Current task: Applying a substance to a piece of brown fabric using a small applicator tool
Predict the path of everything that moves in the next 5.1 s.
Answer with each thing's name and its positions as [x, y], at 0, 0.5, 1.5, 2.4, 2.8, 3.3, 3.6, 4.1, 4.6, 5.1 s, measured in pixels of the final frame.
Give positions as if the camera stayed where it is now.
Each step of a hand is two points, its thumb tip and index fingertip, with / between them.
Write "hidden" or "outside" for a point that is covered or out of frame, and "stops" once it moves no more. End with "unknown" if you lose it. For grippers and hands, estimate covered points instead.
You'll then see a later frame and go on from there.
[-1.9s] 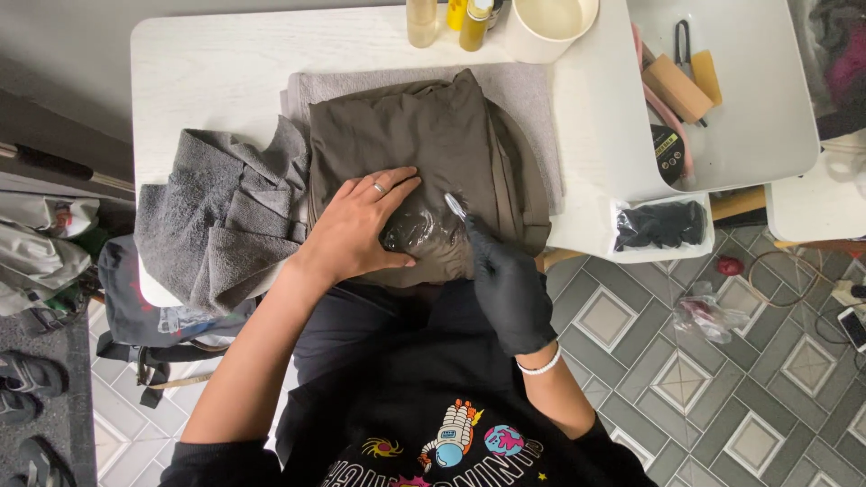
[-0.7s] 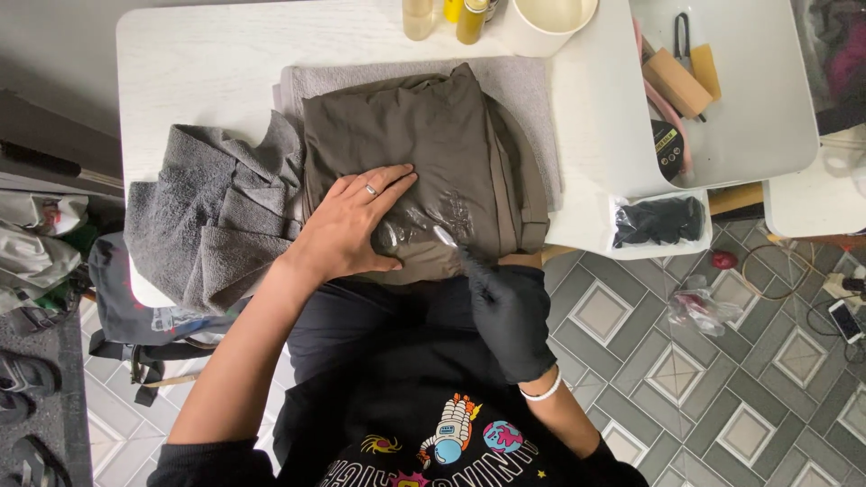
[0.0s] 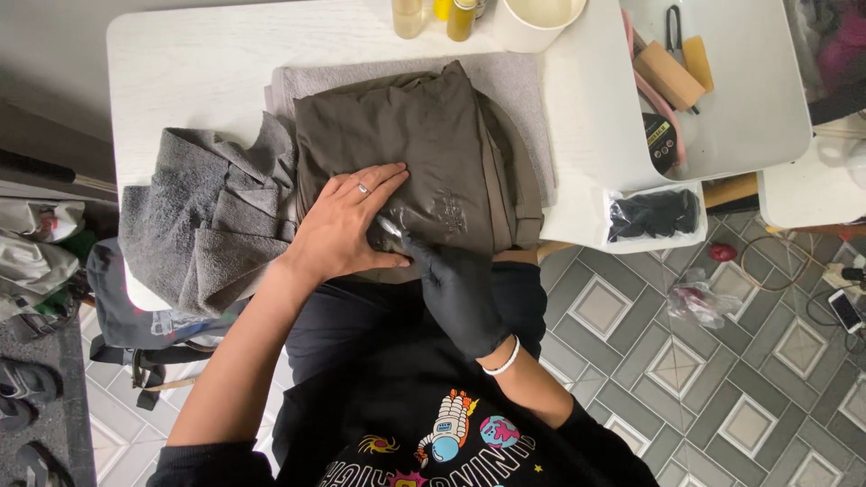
clear toothbrush: [402, 237] [447, 255] [458, 138] [464, 121] [457, 119] [457, 122] [455, 125] [445, 152] [438, 126] [451, 119]
dark gray towel: [207, 214] [207, 214] [207, 214] [296, 212] [283, 211] [316, 212] [291, 217] [305, 215] [291, 215] [260, 230]
left hand: [398, 267]/[406, 175] [395, 272]/[405, 177] [347, 177]/[319, 120] [446, 240]/[457, 208] [413, 196]/[414, 174] [443, 248]/[452, 230] [405, 260]/[417, 243] [431, 245]/[445, 228] [401, 244]/[414, 215] [378, 229]/[388, 203]
right hand: [418, 255]/[406, 232] [461, 263]/[451, 285] [475, 166]/[465, 134] [456, 130]/[469, 110] [461, 134]/[469, 100] [461, 135]/[470, 103] [457, 140]/[466, 108] [447, 173]/[447, 143] [444, 156]/[447, 120] [452, 153]/[459, 116]

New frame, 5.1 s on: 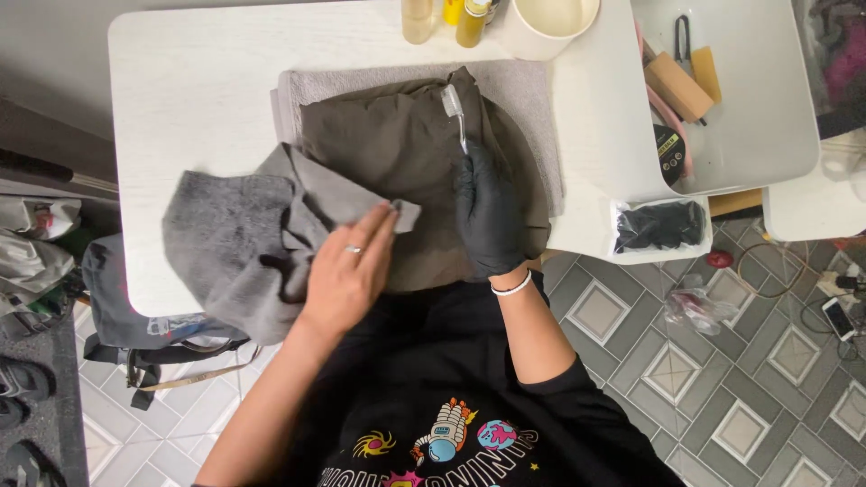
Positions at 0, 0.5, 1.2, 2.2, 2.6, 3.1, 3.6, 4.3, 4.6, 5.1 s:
clear toothbrush: [461, 131] [469, 130] [470, 132] [458, 138] [455, 137] [516, 170] [491, 218] [514, 186] [519, 184] [565, 266]
dark gray towel: [268, 241] [302, 233] [275, 240] [214, 257] [161, 265] [194, 257] stops
brown fabric garment: [419, 176] [419, 176] [419, 176] [419, 176] [419, 176] [416, 189] [419, 191] stops
left hand: [386, 240]/[397, 214] [430, 228]/[438, 195] [384, 268]/[397, 251] [324, 265]/[321, 255] [227, 146]/[213, 146] [331, 274]/[318, 277] [343, 283]/[315, 281] [324, 279]/[313, 270] [321, 272]/[298, 258] [334, 278]/[307, 276]
right hand: [462, 165]/[469, 128] [470, 160]/[467, 131] [475, 166]/[470, 142] [462, 177]/[466, 145] [461, 176]/[460, 147] [510, 197]/[508, 198] [476, 238]/[489, 213] [513, 205]/[517, 191] [516, 195]/[523, 192] [507, 256]/[542, 255]

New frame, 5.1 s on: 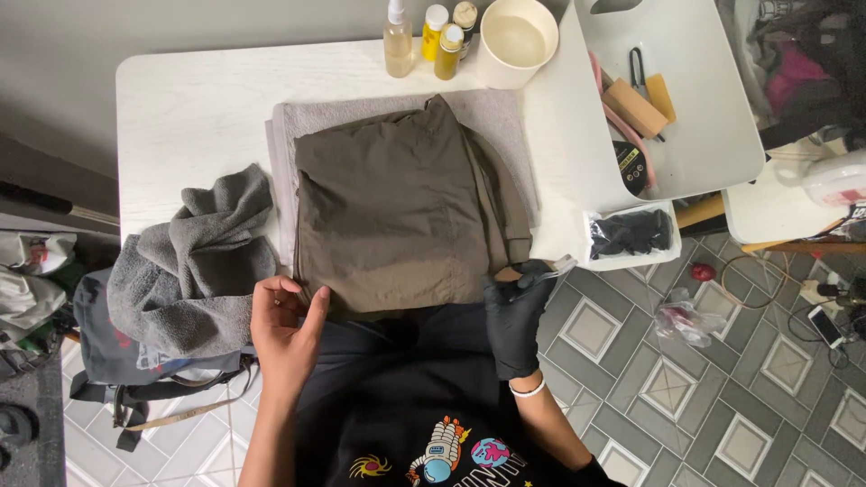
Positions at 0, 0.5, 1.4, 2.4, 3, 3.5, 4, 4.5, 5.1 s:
clear toothbrush: [544, 275] [533, 267] [537, 203] hidden [589, 202] [525, 135] [550, 127] [625, 220] [612, 197]
brown fabric garment: [403, 211] [404, 215] [414, 259] [440, 264] [427, 334] [391, 245] [405, 237] [438, 295] [406, 290]
left hand: [322, 291]/[296, 290] [336, 293]/[319, 274] [330, 357]/[287, 340] [362, 325]/[281, 332] [350, 460]/[344, 366] [337, 295]/[291, 240] [349, 190]/[333, 202] [373, 340]/[356, 287] [326, 323]/[339, 301]
right hand: [489, 267]/[522, 265] [459, 284]/[502, 284] [471, 272]/[524, 256] [578, 262]/[565, 239] [525, 279]/[541, 221] [469, 167]/[483, 134] [492, 143]/[511, 154] [541, 267]/[549, 207] [520, 220]/[543, 219]

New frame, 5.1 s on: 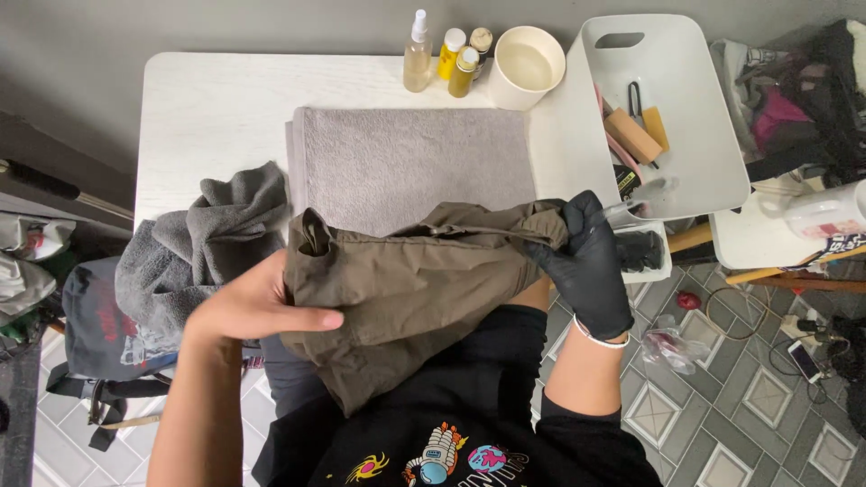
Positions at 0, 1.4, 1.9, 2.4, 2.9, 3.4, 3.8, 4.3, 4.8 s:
clear toothbrush: [613, 212] [667, 304] [644, 244] [559, 199] [627, 201] [647, 246] [668, 231] [647, 213] [525, 152]
brown fabric garment: [413, 291] [456, 363] [440, 304] [430, 275] [420, 260] [403, 262] [435, 283] [415, 283] [403, 261]
left hand: [338, 314]/[351, 294] [419, 351]/[423, 308] [335, 279]/[346, 258] [432, 406]/[396, 284] [381, 352]/[345, 267] [333, 241]/[242, 267] [369, 309]/[343, 270] [333, 232]/[344, 214] [352, 170]/[353, 179]
right hand: [525, 229]/[547, 230] [558, 232]/[550, 253] [527, 231]/[540, 230] [491, 201]/[513, 175] [515, 224]/[568, 212] [591, 192]/[594, 220] [529, 232]/[599, 221] [563, 224]/[595, 232] [497, 160]/[512, 174]

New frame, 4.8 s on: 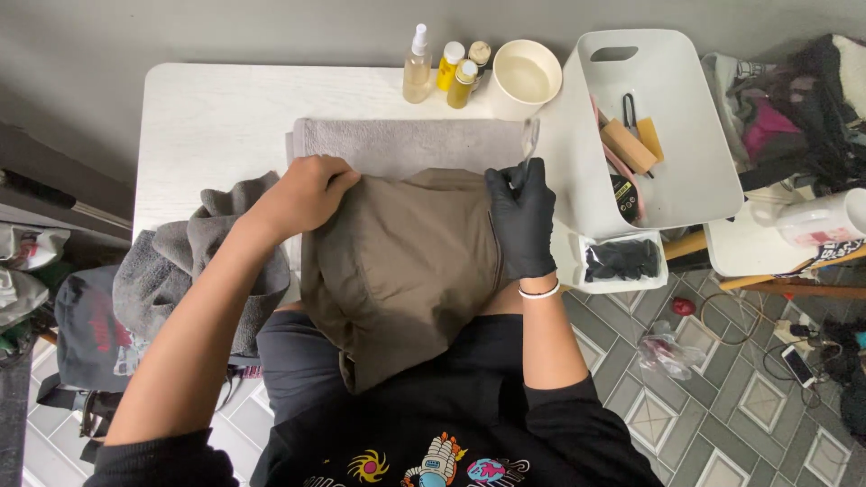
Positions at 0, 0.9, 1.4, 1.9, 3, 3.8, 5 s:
clear toothbrush: [525, 160] [529, 133] [543, 153] [468, 163] [475, 165] [434, 147] [484, 127]
brown fabric garment: [403, 268] [416, 254] [413, 252] [408, 255] [411, 236] stops
left hand: [352, 177]/[354, 185] [343, 216]/[339, 185] [346, 187]/[314, 158] [333, 173]/[308, 156] [427, 261]/[395, 188] [410, 215]/[344, 149] [354, 205]/[348, 178]
right hand: [496, 168]/[511, 182] [505, 148]/[524, 173] [535, 140]/[523, 143] [479, 155]/[484, 168] [486, 160]/[490, 160] [446, 157]/[451, 151] [484, 150]/[469, 132]

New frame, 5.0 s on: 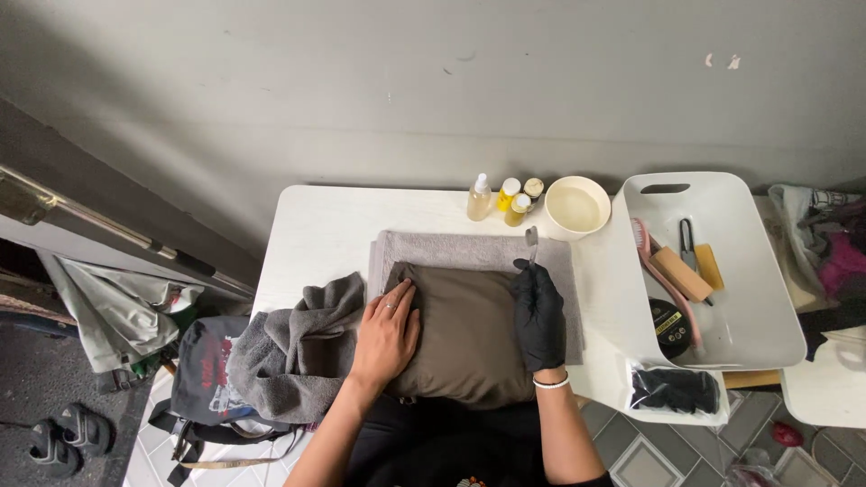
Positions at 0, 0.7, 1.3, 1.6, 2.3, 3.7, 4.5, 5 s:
clear toothbrush: [532, 256] [523, 254] [593, 202] [576, 211] [527, 252] [443, 279] [449, 276] [455, 286]
left hand: [417, 312]/[414, 288] [414, 315]/[412, 288] [416, 314]/[418, 289] [416, 314]/[418, 289] [407, 314]/[417, 283] [432, 320]/[414, 268] [440, 332]/[413, 266] [438, 335]/[414, 265]
right hand: [531, 276]/[519, 258] [531, 276]/[518, 255] [612, 215]/[608, 200] [592, 192]/[588, 188] [544, 266]/[536, 252] [455, 279]/[460, 288] [458, 276]/[471, 290] [457, 283]/[466, 284]

